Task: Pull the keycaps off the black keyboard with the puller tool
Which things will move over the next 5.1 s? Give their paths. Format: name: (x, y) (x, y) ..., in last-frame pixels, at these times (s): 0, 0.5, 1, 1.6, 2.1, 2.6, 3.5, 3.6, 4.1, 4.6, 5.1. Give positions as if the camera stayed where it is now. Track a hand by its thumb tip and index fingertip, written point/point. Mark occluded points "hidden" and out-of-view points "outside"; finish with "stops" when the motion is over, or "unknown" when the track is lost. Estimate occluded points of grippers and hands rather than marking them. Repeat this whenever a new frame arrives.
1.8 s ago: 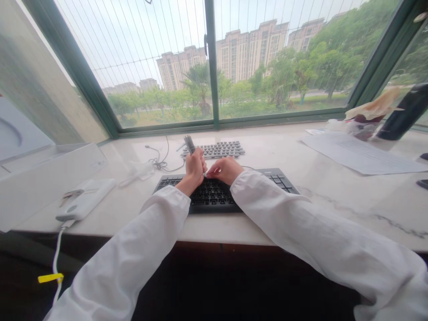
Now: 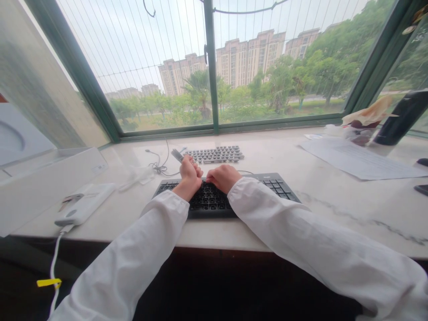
gray keycap puller tool: (179, 157) (179, 158) (178, 162) (179, 160) (178, 161) (178, 160) (180, 158) (180, 159) (181, 159) (181, 158) (177, 147)
left hand: (192, 155)/(189, 162) (192, 155)/(189, 163) (192, 158)/(189, 166) (193, 158)/(190, 167) (192, 158)/(190, 167) (191, 158)/(190, 167) (193, 158)/(192, 167) (193, 158)/(191, 166) (194, 157)/(192, 166) (194, 157)/(192, 166) (186, 149)/(189, 157)

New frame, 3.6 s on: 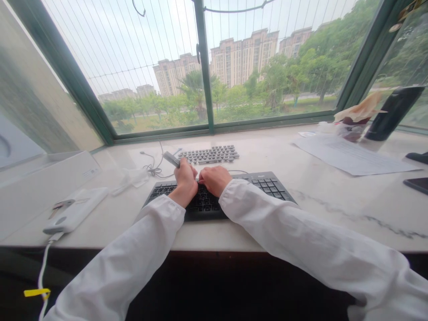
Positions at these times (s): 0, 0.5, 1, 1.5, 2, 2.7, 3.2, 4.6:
gray keycap puller tool: (173, 160) (174, 160) (175, 160) (169, 148) (201, 158) (203, 163) (204, 164) (205, 139)
left hand: (187, 159)/(185, 168) (188, 158)/(186, 168) (188, 158)/(186, 167) (179, 150)/(182, 159) (204, 159)/(201, 161) (207, 166)/(207, 164) (207, 168)/(204, 167) (209, 147)/(205, 145)
right hand: (201, 181)/(202, 180) (201, 186)/(202, 179) (201, 182)/(202, 180) (199, 181)/(200, 180) (210, 168)/(210, 166) (211, 168)/(212, 167) (212, 169)/(211, 165) (208, 178)/(205, 182)

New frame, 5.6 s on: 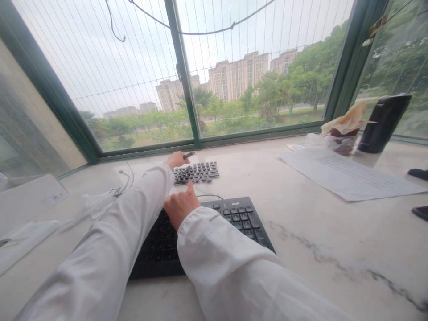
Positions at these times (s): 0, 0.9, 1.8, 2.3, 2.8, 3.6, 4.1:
gray keycap puller tool: (188, 155) (132, 149) (148, 174) stops
left hand: (191, 163)/(186, 162) (148, 152)/(145, 162) (143, 178)/(146, 182) stops
right hand: (172, 207)/(171, 212) (176, 206)/(179, 206) (186, 167)/(193, 167) (187, 163)/(188, 162) (188, 166)/(191, 163) (189, 167)/(193, 163) (180, 162)/(187, 161)

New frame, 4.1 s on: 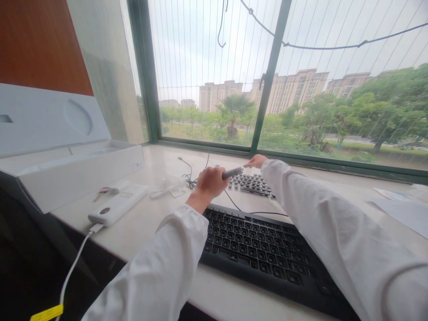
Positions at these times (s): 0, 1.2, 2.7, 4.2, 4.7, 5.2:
left hand: (227, 175)/(223, 179) (240, 180)/(233, 176) (225, 176)/(229, 175) stops
right hand: (243, 167)/(247, 168) (244, 179)/(242, 175) (252, 175)/(253, 174) (249, 174)/(251, 173) (249, 176)/(250, 174) (251, 178)/(253, 176)

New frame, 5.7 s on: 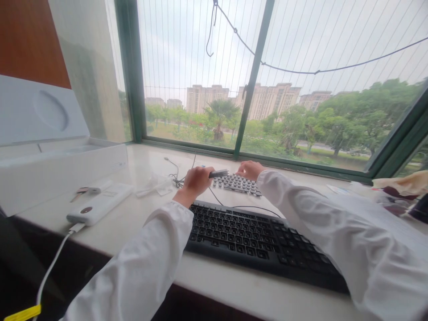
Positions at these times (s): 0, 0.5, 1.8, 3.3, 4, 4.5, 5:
gray keycap puller tool: (217, 174) (214, 173) (215, 168) (215, 166) (214, 167) (207, 166) (218, 171)
left hand: (211, 175)/(213, 175) (213, 175)/(211, 176) (230, 169)/(228, 173) (230, 167)/(225, 174) (230, 170)/(221, 179) (223, 170)/(214, 178) (232, 180)/(223, 184)
right hand: (236, 174)/(240, 175) (231, 197)/(234, 199) (227, 210)/(228, 208) (227, 197)/(224, 204) (227, 198)/(224, 204) (226, 200)/(225, 203) (233, 206)/(231, 205)

